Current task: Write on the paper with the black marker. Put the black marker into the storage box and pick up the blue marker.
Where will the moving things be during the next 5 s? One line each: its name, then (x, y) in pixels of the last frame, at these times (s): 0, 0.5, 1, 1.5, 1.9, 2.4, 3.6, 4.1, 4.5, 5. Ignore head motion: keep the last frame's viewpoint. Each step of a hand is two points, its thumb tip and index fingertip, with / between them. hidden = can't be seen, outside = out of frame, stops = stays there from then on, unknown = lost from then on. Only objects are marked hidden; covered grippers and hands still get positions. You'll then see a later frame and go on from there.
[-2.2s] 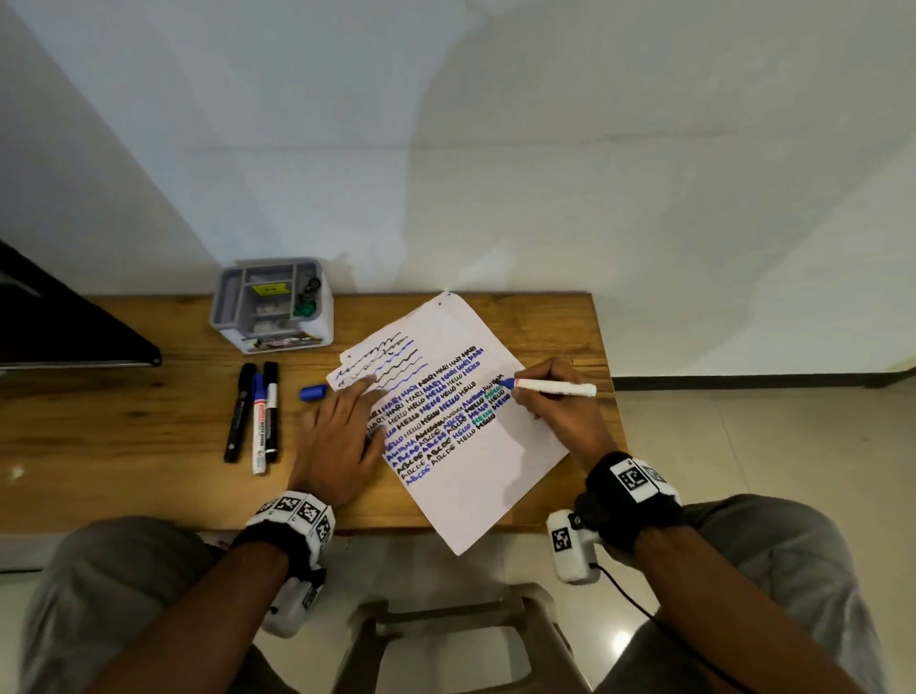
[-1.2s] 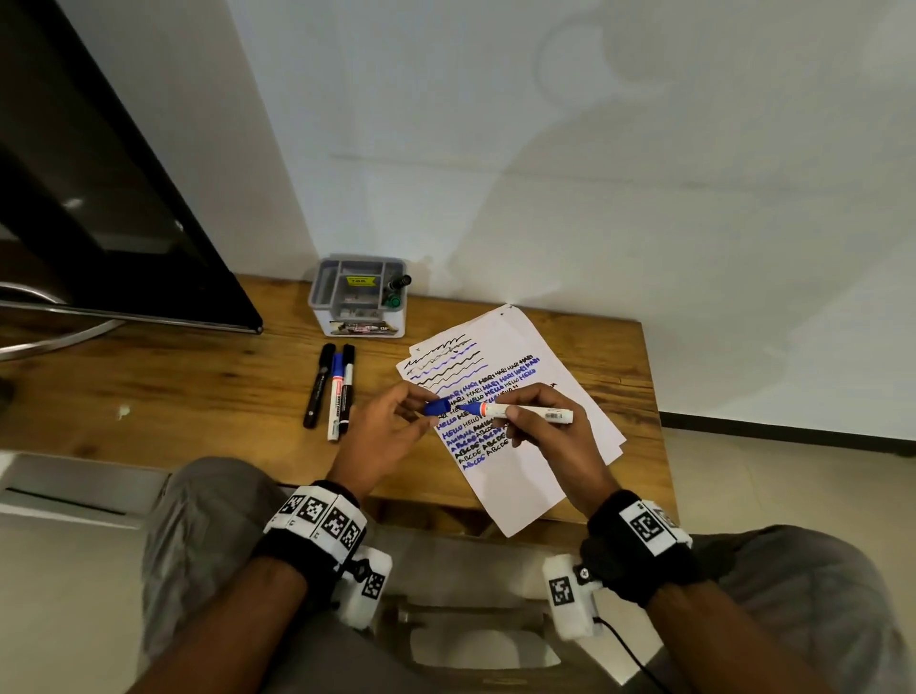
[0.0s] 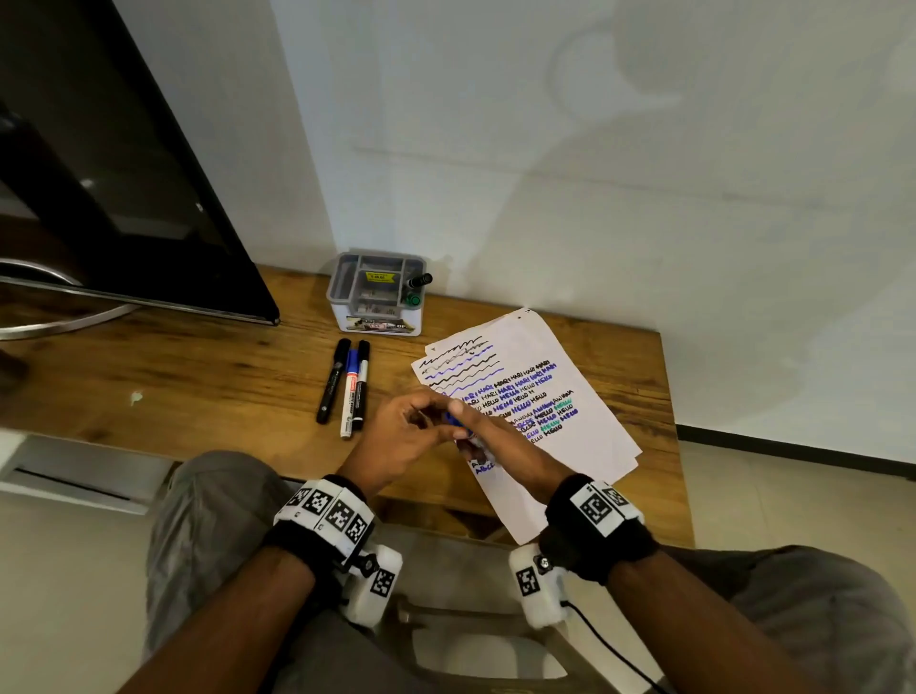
white marker with blue tip: (464, 434) (473, 395) (374, 259) (348, 266) stops
blue marker cap: (452, 421) (462, 351) (397, 251) (346, 251) stops
black and white marker: (361, 389) (361, 389) (361, 389) (361, 389) (379, 370) (441, 371) (468, 389) (522, 400) (582, 390) (634, 414)
black marker cap: (364, 351) (364, 351) (364, 351) (364, 351) (386, 353) (456, 352) (420, 375) (401, 386) stops
left hand: (462, 433)/(463, 410) (419, 404)/(420, 381) (385, 391)/(370, 354) (374, 380)/(358, 344) (385, 384)/(370, 358) (436, 394)/(416, 351) (422, 381)/(418, 365) (405, 391)/(397, 358) (460, 419)/(469, 390) (472, 428)/(481, 398)
right hand: (453, 403)/(441, 419) (452, 355)/(448, 385) (375, 260)/(364, 247) (355, 284)/(350, 266) (445, 379)/(438, 385) (451, 365)/(442, 367) (460, 393)/(458, 380) (514, 411)/(525, 360) (589, 399)/(574, 368) (614, 411)/(608, 406)

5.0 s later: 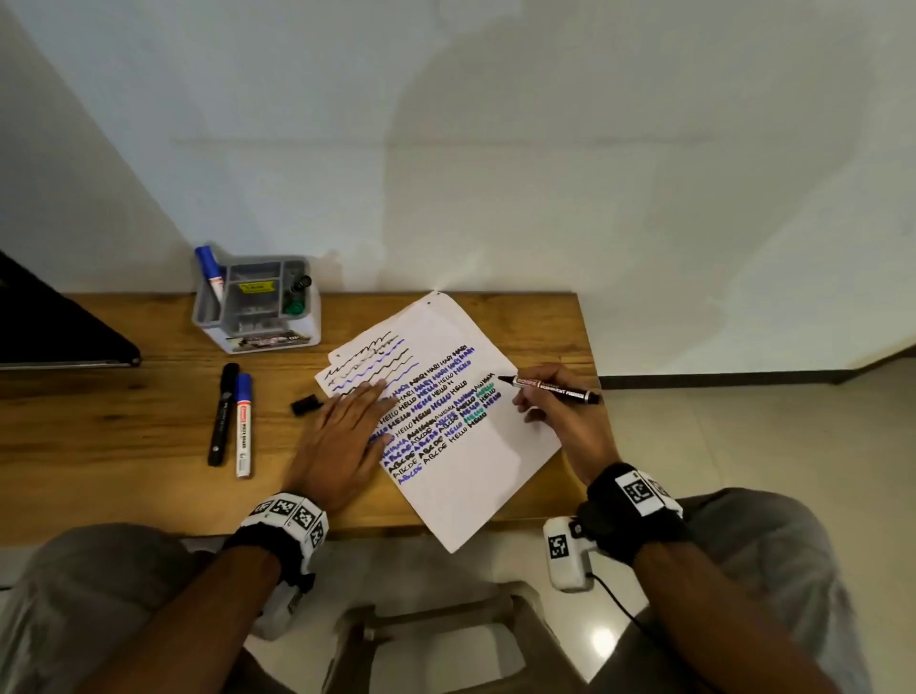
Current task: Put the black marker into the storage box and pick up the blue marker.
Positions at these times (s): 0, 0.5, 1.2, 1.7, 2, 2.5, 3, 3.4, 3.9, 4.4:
black and white marker: (550, 388) (534, 406) (528, 414) (531, 414) (533, 414) (532, 411) stops
right hand: (530, 388)/(524, 383) (506, 407)/(512, 402) (499, 415)/(506, 411) (500, 415)/(507, 411) (503, 415)/(511, 413) (503, 412)/(511, 409) (506, 413)/(515, 411) stops

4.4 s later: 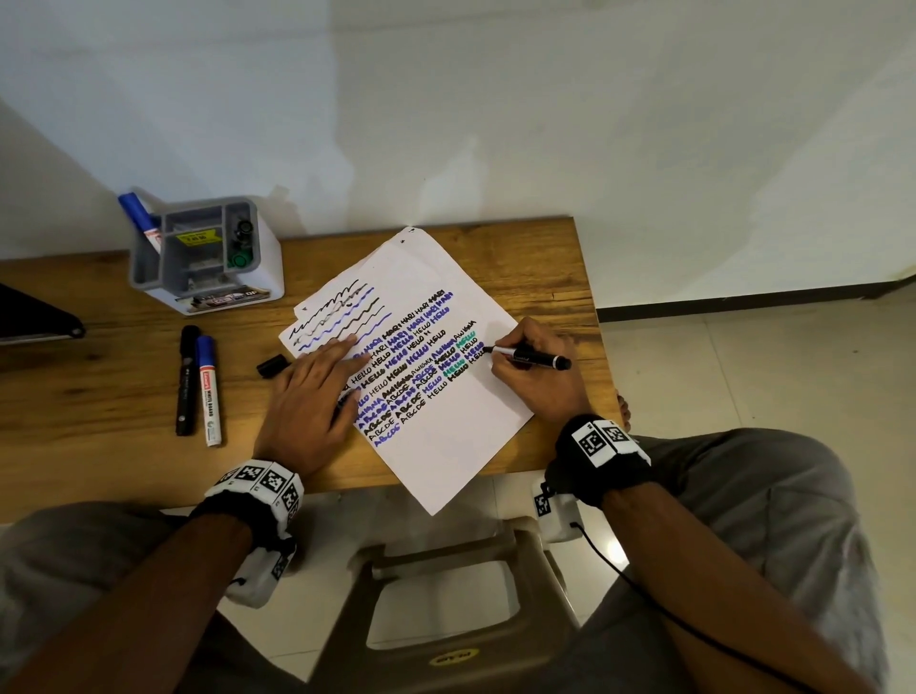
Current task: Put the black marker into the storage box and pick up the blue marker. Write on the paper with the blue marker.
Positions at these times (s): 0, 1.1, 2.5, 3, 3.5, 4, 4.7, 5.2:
black and white marker: (527, 355) (489, 360) (375, 414) (336, 394) (215, 223) (146, 244) (122, 261) (122, 261)
black marker cap: (272, 365) (268, 365) (313, 426) (278, 397) (205, 175) (127, 227) (104, 250) (104, 250)
all-black marker: (188, 381) (188, 381) (188, 381) (188, 381) (188, 381) (188, 381) (186, 368) (279, 357)
black marker cap with clip: (189, 339) (189, 339) (189, 339) (189, 339) (189, 339) (189, 339) (189, 340) (285, 306)
left hand: (356, 392)/(366, 357) (273, 375)/(264, 356) (332, 440)/(324, 419) (291, 414)/(281, 390) (282, 393)/(270, 348) (273, 384)/(264, 345) (190, 376)/(168, 362) (278, 370)/(235, 306)
right hand: (497, 357)/(508, 355) (472, 365)/(472, 359) (377, 428)/(361, 423) (335, 411)/(335, 409) (188, 235)/(180, 222) (112, 249)/(107, 239) (303, 370)/(291, 380) (282, 333)/(276, 337)

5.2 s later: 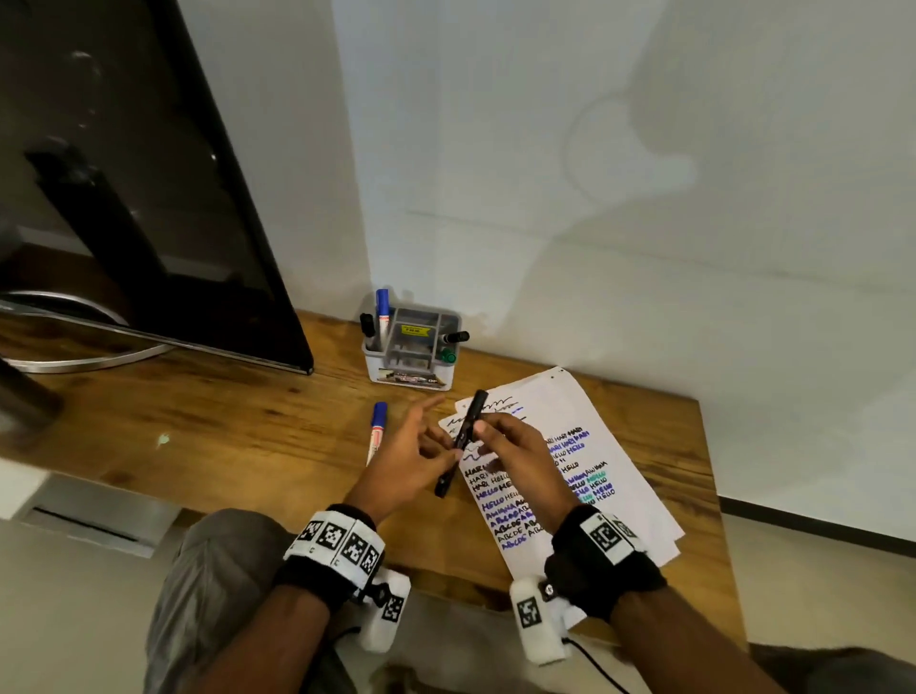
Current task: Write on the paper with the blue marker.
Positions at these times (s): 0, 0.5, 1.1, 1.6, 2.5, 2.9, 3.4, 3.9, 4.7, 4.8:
all-black marker: (461, 442) (494, 470) (485, 465) (536, 466) (632, 476) (689, 496) (643, 508) (588, 535) (567, 538) (568, 538)
black marker cap with clip: (477, 403) (469, 445) (460, 452) (425, 420) stops
handwritten sheet of paper: (555, 484) (555, 484) (555, 484) (555, 484) (555, 484) (555, 484) (542, 484) (547, 473) (550, 466) (550, 466)
left hand: (461, 453)/(447, 393) (479, 453)/(487, 435) (474, 466)/(474, 458) (430, 422)/(428, 412) (464, 450)/(467, 421) (506, 509)/(506, 461) (500, 506)/(504, 457) (497, 498)/(499, 447) (508, 508)/(502, 449) (509, 509)/(503, 449)
right hand: (479, 425)/(468, 426) (491, 453)/(482, 465) (485, 456)/(477, 481) (535, 476)/(520, 462) (613, 490)/(611, 469) (674, 492)/(664, 481) (615, 502)/(626, 496) (563, 538)/(567, 526) (537, 539)/(546, 531) (537, 539)/(547, 531)

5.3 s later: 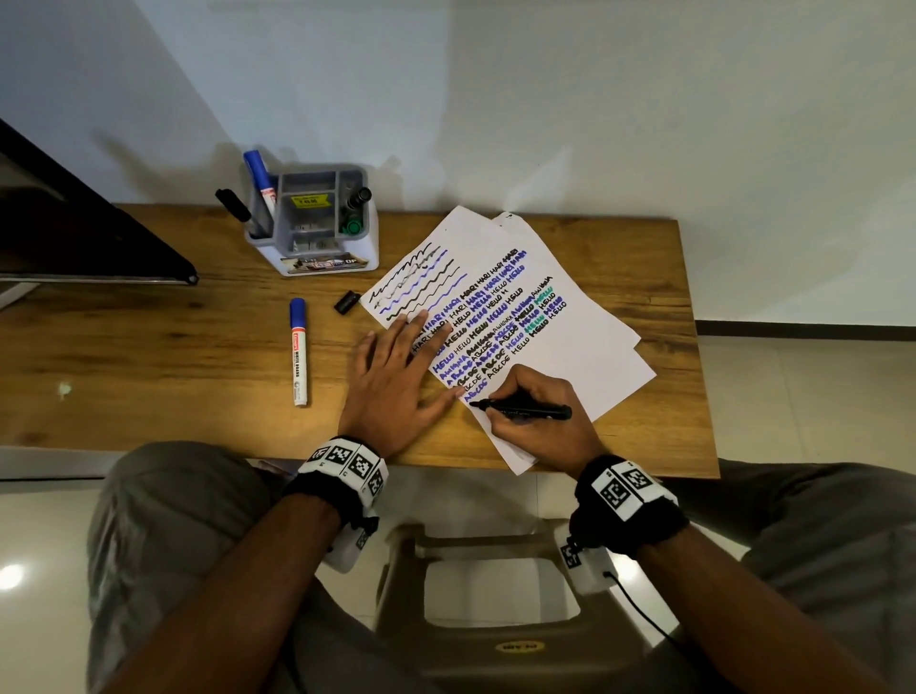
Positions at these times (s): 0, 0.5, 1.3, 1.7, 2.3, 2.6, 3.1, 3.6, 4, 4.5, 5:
all-black marker: (522, 408) (524, 407) (527, 405) (530, 402) (534, 401) (534, 399) (548, 381) (545, 374) (542, 362) (523, 368) (485, 373)
black marker cap with clip: (346, 302) (346, 302) (346, 302) (346, 302) (346, 302) (346, 302) (346, 302) (347, 302) (350, 315) (422, 376) (426, 380)
left hand: (460, 386)/(444, 323) (459, 386)/(445, 323) (459, 387)/(444, 324) (460, 387)/(445, 323) (459, 386)/(445, 324) (459, 386)/(445, 324) (459, 385)/(440, 321) (360, 323)/(335, 302) (352, 321)/(343, 318) (424, 396)/(424, 385) (426, 397)/(432, 380)
right hand: (490, 414)/(499, 405) (493, 415)/(501, 403) (495, 410)/(508, 399) (498, 407)/(509, 396) (503, 406)/(514, 397) (502, 403)/(514, 394) (512, 382)/(522, 379) (510, 378)/(517, 377) (511, 368)/(515, 366) (511, 370)/(493, 361) (479, 380)/(473, 367)

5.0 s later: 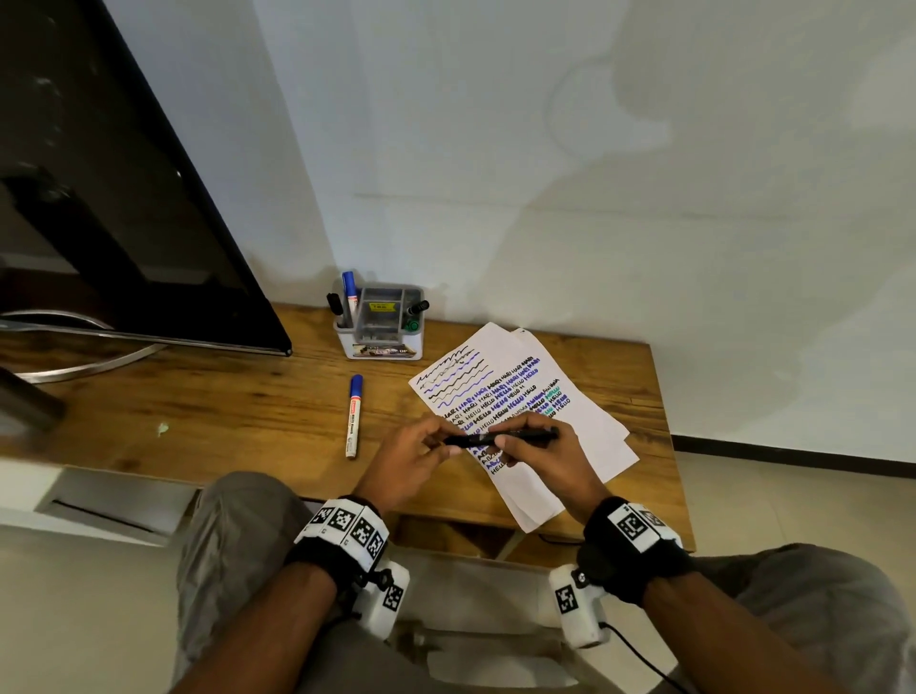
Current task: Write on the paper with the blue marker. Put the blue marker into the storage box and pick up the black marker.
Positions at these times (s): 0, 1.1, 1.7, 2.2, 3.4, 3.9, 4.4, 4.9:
all-black marker: (504, 436) (464, 370) (432, 289) (417, 296) stops
black marker cap with clip: (458, 439) (432, 401) hidden hidden hidden hidden hidden hidden
white marker with blue tip and red label: (353, 416) (353, 416) (356, 406) (376, 400) (459, 427) (467, 424) (516, 430) (567, 412)
blue marker cap: (356, 386) (356, 386) (355, 386) (374, 365) (444, 420) (437, 410) (397, 403) (398, 404)
left hand: (458, 450)/(464, 437) (439, 412)/(426, 384) (366, 408)/(345, 386) (379, 398)/(360, 367) (445, 430)/(451, 419) (436, 418)/(439, 405) (401, 413)/(396, 391) (467, 457)/(479, 432)
right hand: (501, 438)/(496, 428) (442, 380)/(433, 380) (432, 285)/(441, 280) (444, 311)/(447, 308) (452, 424)/(439, 417) (464, 413)/(461, 420) (509, 441)/(503, 417) (564, 405)/(568, 399)

